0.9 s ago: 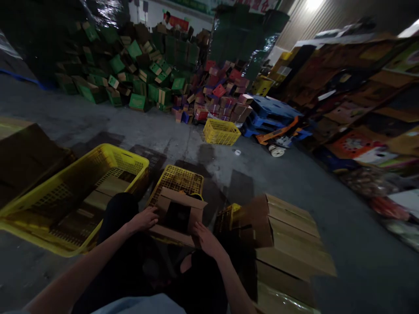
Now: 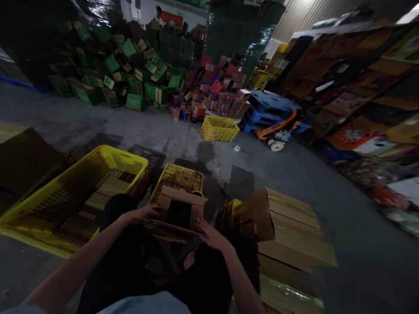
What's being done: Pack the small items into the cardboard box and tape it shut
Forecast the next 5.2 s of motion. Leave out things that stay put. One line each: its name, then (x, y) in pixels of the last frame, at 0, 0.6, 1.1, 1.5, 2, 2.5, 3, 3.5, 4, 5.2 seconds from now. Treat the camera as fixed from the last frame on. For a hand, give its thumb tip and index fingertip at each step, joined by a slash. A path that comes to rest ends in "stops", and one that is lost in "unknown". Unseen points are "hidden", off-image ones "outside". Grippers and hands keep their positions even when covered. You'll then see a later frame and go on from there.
left hand: (150, 223)/(159, 218) (153, 221)/(159, 212) (155, 215)/(158, 205) (155, 217)/(156, 208) (156, 216)/(155, 210) (156, 215)/(156, 210) (158, 213)/(156, 208) (157, 212)/(155, 201) (156, 214)/(157, 204) (172, 225)/(177, 213)
right hand: (200, 235)/(194, 225) (200, 230)/(196, 222) (200, 227)/(198, 219) (200, 228)/(203, 215) (201, 225)/(203, 219) (201, 223)/(204, 218) (201, 223)/(205, 218) (201, 223)/(204, 217) (199, 223)/(203, 216) (206, 207)/(206, 203)

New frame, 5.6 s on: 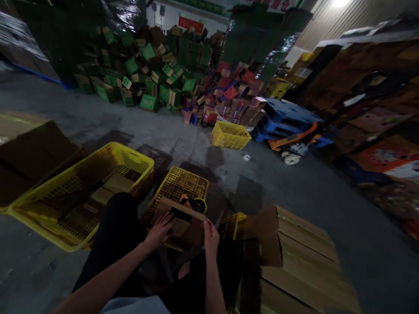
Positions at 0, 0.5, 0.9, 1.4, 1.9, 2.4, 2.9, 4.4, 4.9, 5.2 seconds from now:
left hand: (169, 232)/(176, 220) (170, 233)/(176, 220) (170, 232)/(176, 219) (165, 225)/(170, 215) (158, 207)/(159, 204) (158, 207)/(159, 206) (158, 208)/(159, 206) (158, 207)/(159, 206) (178, 235)/(182, 217) (177, 233)/(182, 216)
right hand: (206, 221)/(205, 219) (204, 225)/(204, 221) (203, 226)/(203, 221) (203, 226)/(202, 221) (203, 226)/(202, 222) (203, 226)/(203, 222) (202, 226)/(203, 224) (197, 225)/(198, 224) (197, 226)/(197, 225) (194, 227)/(196, 220)

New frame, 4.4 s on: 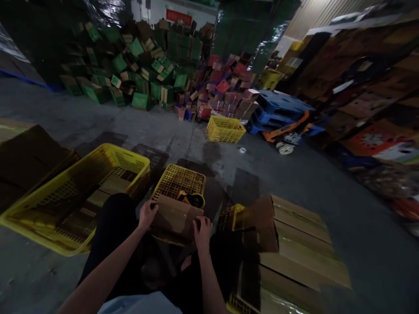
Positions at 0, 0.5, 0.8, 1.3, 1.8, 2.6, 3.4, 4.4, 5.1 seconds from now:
left hand: (156, 205)/(157, 203) (178, 230)/(180, 212) (177, 229)/(180, 212) (178, 229)/(181, 212) (166, 208)/(158, 195) (166, 207)/(163, 195) (167, 209)/(164, 196) (167, 208)/(163, 195) (174, 230)/(174, 209)
right hand: (196, 219)/(196, 218) (196, 220)/(196, 219) (193, 221)/(195, 214) (183, 236)/(182, 207) (183, 237)/(181, 208) (180, 233)/(186, 205) (187, 221)/(198, 211) (178, 236)/(179, 204) (176, 233)/(179, 204)

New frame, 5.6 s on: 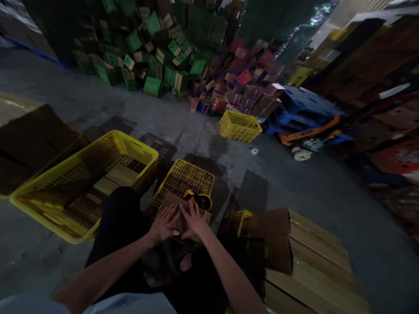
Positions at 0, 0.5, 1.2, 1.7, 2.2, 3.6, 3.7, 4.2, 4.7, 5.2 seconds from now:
yellow tape dispenser: (200, 201) (200, 201) (200, 201) (200, 201) (200, 201) (188, 210) (187, 211) (189, 211) (188, 212) (185, 211)
left hand: (179, 234)/(180, 211) (178, 232)/(180, 213) (177, 230)/(181, 213) (176, 231)/(180, 211) (176, 232)/(181, 211) (178, 233)/(181, 210) (179, 233)/(181, 210) (171, 201)/(176, 207) (178, 202)/(175, 206) unknown
right hand: (182, 240)/(180, 205) (190, 242)/(190, 220) (203, 220)/(213, 215) unknown

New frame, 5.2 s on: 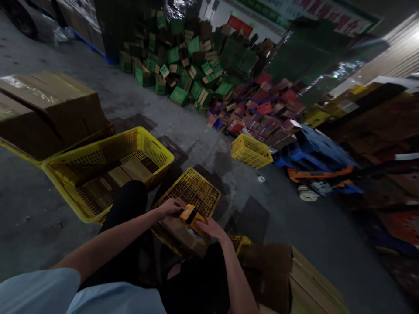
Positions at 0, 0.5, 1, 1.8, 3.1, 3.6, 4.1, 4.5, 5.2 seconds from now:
right hand: (196, 223)/(195, 225) (196, 223)/(194, 224) (194, 223)/(194, 223) (196, 225)/(198, 229) (184, 213)/(190, 221) stops

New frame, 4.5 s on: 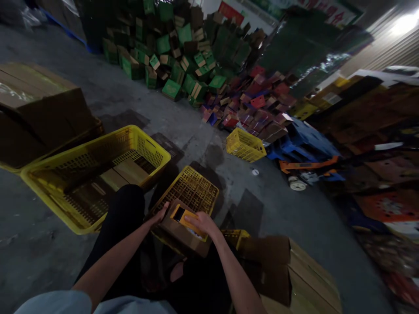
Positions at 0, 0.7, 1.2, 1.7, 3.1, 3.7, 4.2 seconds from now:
yellow tape dispenser: (189, 222) (191, 222) (195, 225) (195, 227) (199, 229) (200, 234) (208, 239)
left hand: (173, 200)/(174, 202) (176, 222)/(176, 203) (179, 227)/(179, 206) (178, 242)/(182, 213) (180, 241)/(185, 214) (184, 246)/(189, 217) (184, 247)/(188, 216)
right hand: (186, 218)/(193, 225) (186, 219)/(191, 224) (192, 222)/(197, 227) (191, 224)/(197, 227) (195, 226)/(202, 231) (197, 231)/(203, 235) (204, 236)/(209, 240)

